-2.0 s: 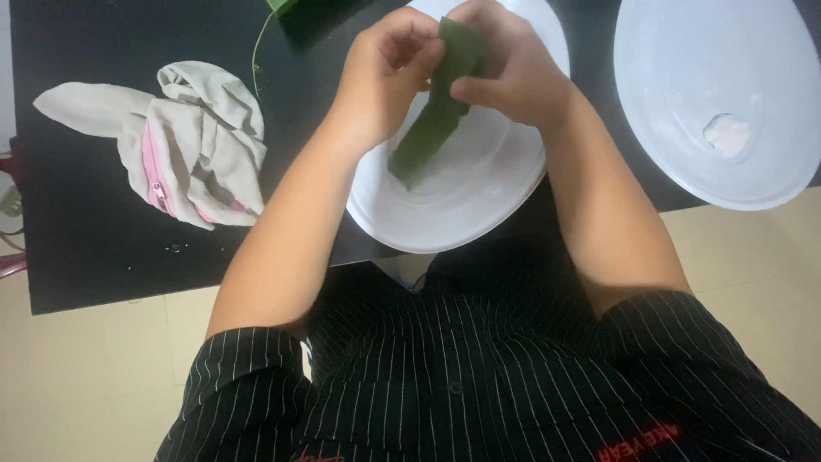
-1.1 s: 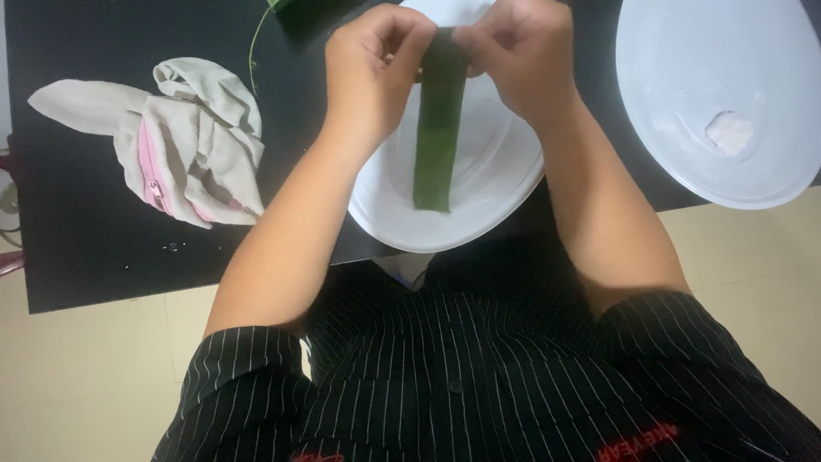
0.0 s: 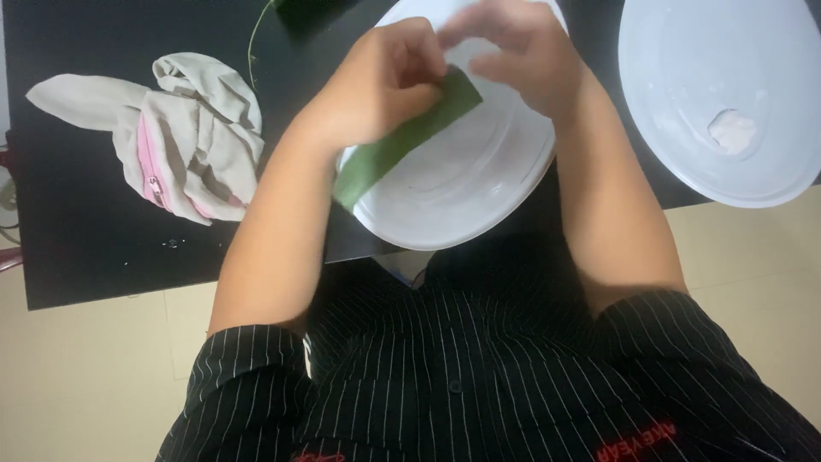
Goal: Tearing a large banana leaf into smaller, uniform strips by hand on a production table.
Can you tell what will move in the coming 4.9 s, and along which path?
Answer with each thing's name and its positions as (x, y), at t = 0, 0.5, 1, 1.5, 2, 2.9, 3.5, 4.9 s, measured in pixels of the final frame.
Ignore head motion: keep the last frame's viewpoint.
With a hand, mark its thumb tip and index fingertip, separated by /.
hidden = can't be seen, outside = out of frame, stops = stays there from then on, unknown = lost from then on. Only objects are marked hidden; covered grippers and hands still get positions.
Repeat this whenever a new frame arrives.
narrow banana leaf strip: (408, 135) (429, 103) (433, 84) (422, 79) (415, 71) (433, 113) (424, 104) (428, 90)
left hand: (432, 92)/(429, 81) (433, 105)/(443, 77) (425, 59)/(441, 72) (421, 73)/(425, 84) (425, 74)/(429, 85) (425, 97)/(430, 109) (428, 82)/(418, 104) (432, 84)/(411, 98)
right hand: (484, 63)/(451, 42) (458, 83)/(457, 69) (455, 61)/(449, 57) (461, 75)/(454, 75) (453, 71)/(453, 78) (451, 95)/(459, 101) (451, 68)/(467, 88) (447, 75)/(457, 85)

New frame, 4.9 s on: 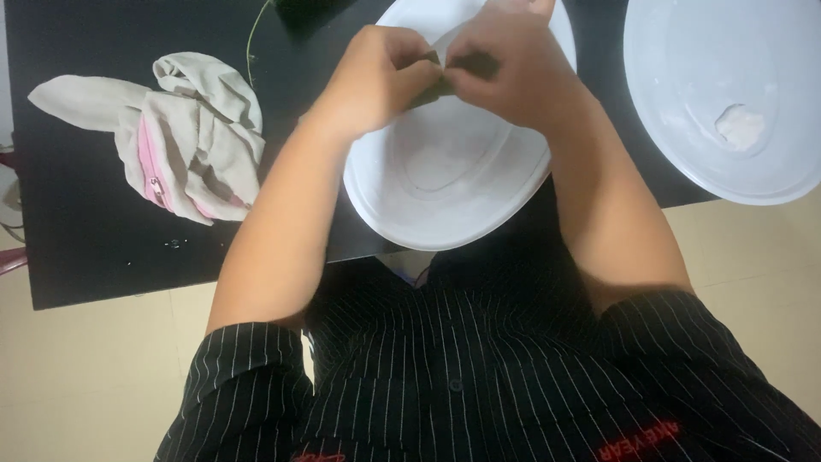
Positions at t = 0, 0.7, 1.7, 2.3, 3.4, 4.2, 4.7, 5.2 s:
narrow banana leaf strip: (430, 87) (430, 85) (427, 88) (422, 61) (423, 77) (426, 89) (455, 70) (583, 34)
small banana leaf piece: hidden hidden hidden (474, 70) hidden hidden (439, 92) (439, 92)
left hand: (434, 81)/(412, 96) (437, 98)/(407, 106) (426, 109)/(410, 116) (431, 83)/(420, 96) outside/(386, 1) (418, 11)/(422, 20) outside (391, 1)/(459, 34)
right hand: (449, 72)/(459, 82) (455, 89)/(470, 102) (455, 104)/(492, 105) (460, 82)/(473, 92) (474, 27)/(445, 39) (453, 35)/(449, 68) (487, 62)/(467, 56) outside/(569, 28)

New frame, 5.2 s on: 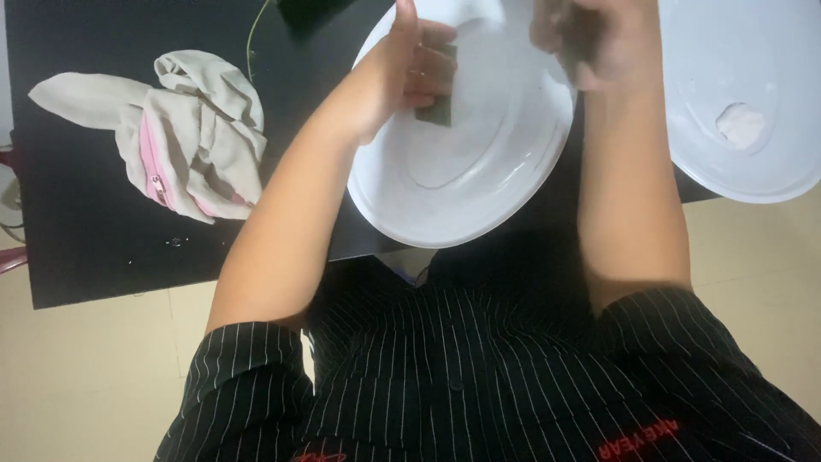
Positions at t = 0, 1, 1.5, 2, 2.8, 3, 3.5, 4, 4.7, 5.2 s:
narrow banana leaf strip: (580, 36) (462, 86) (449, 71) (447, 73) (451, 79) (446, 72) (448, 83) (447, 83) (446, 70) (435, 80)
left hand: (390, 3)/(457, 36) (415, 64)/(442, 91) (404, 48)/(422, 80) (418, 74)/(420, 95) (425, 76)/(437, 90) (430, 72)/(431, 87) (425, 92)/(439, 101) (437, 99)/(434, 113) (440, 88)/(421, 101) (425, 105)/(430, 107)
right hand: (556, 2)/(567, 30) (467, 63)/(465, 63) (469, 33)/(472, 55) (451, 61)/(473, 75) (450, 70)/(468, 82) (452, 64)/(472, 79) (455, 83)/(482, 90) (450, 98)/(465, 89) (454, 75)/(458, 78) (446, 87)/(458, 99)

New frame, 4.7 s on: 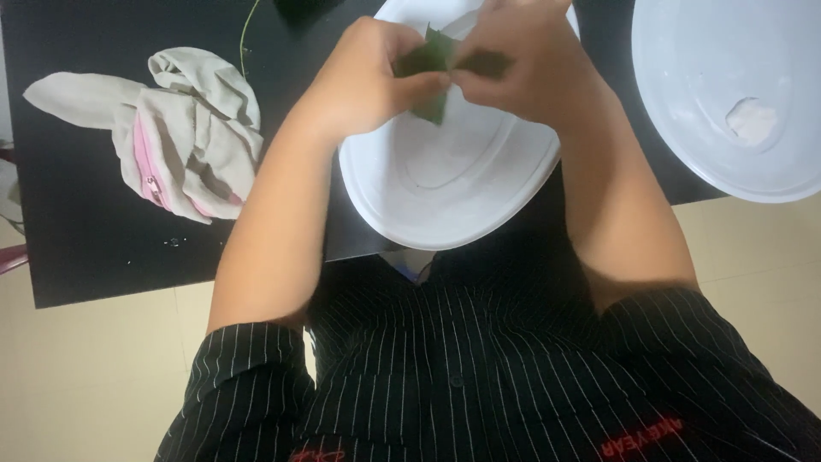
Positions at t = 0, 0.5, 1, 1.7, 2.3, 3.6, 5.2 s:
narrow banana leaf strip: (449, 62) (437, 72) (384, 46) (428, 59) (438, 67) (463, 43) (475, 57)
small banana leaf piece: (432, 80) (432, 80) (432, 80) (432, 80) (432, 80) (454, 56) hidden
left hand: (443, 80)/(423, 94) (427, 98)/(432, 101) outside (427, 23)/(356, 31) (435, 52)/(423, 41) (452, 55)/(433, 11) outside/(194, 9)
right hand: (457, 66)/(461, 70) (449, 78)/(461, 91) outside (462, 49)/(463, 17) (467, 31)/(464, 20) (476, 31)/(495, 39) outside

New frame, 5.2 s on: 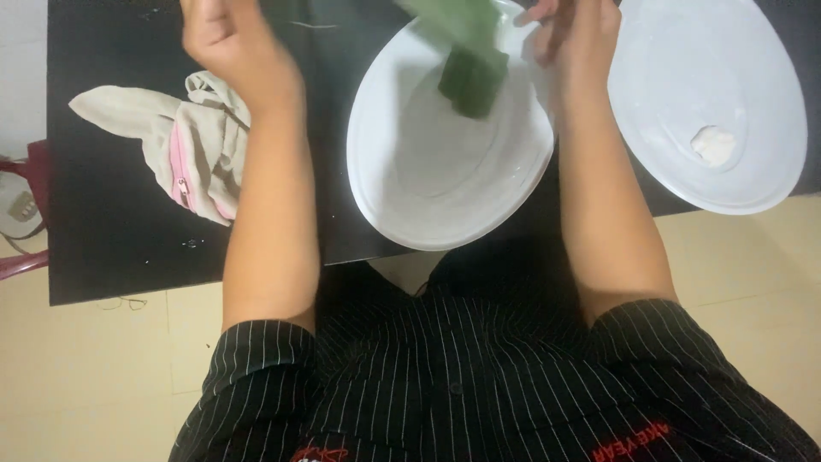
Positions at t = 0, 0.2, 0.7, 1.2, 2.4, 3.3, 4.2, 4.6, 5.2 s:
large banana leaf sheet: (459, 23) (450, 77) (462, 131) (446, 144) (441, 153) (443, 156) (433, 149) (427, 147) (415, 142)
left hand: outside/(236, 34) outside/(283, 25) (419, 57)/outside (431, 24)/(427, 4) (399, 28)/(395, 44) (410, 29)/(402, 41) (408, 25)/(394, 40) (398, 15)/(385, 35) outside/(368, 20)
right hand: outside/(532, 25) outside/(507, 6) (479, 64)/(471, 51) (460, 76)/(450, 52) (459, 47)/(447, 42) (461, 38)/(451, 43) (447, 31)/(441, 35) (437, 22)/(433, 5) (437, 54)/(443, 52)

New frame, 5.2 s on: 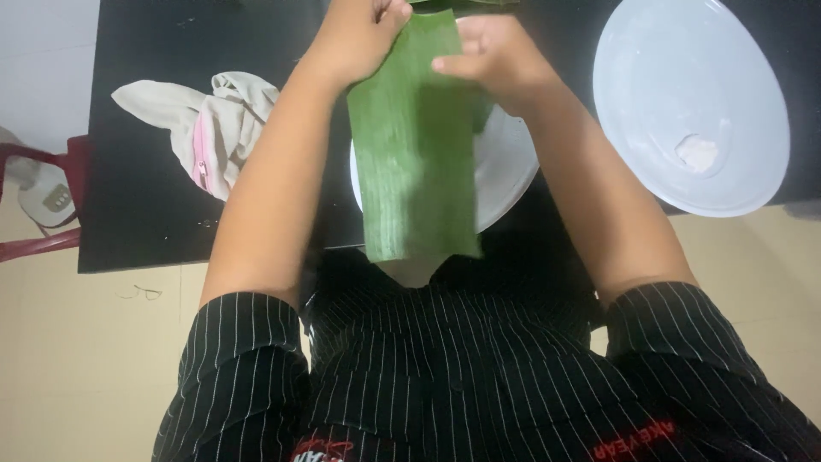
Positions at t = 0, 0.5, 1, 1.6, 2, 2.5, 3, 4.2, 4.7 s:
large banana leaf sheet: (414, 139) (414, 127) (463, 115) (448, 90) (438, 59) (348, 38) (421, 0) hidden outside
long banana leaf strip: hidden hidden hidden hidden hidden (534, 30) (512, 42) (429, 84) (446, 84)
left hand: (399, 7)/(375, 27) (380, 1)/(367, 17) unknown
right hand: (435, 58)/(442, 56) (450, 96)/(454, 92) (500, 1)/(493, 4) (468, 15)/(469, 5) (459, 53)/(456, 37) (501, 52)/(496, 52) (504, 46)/(495, 49) (456, 89)/(459, 118) (450, 67)/(454, 65)

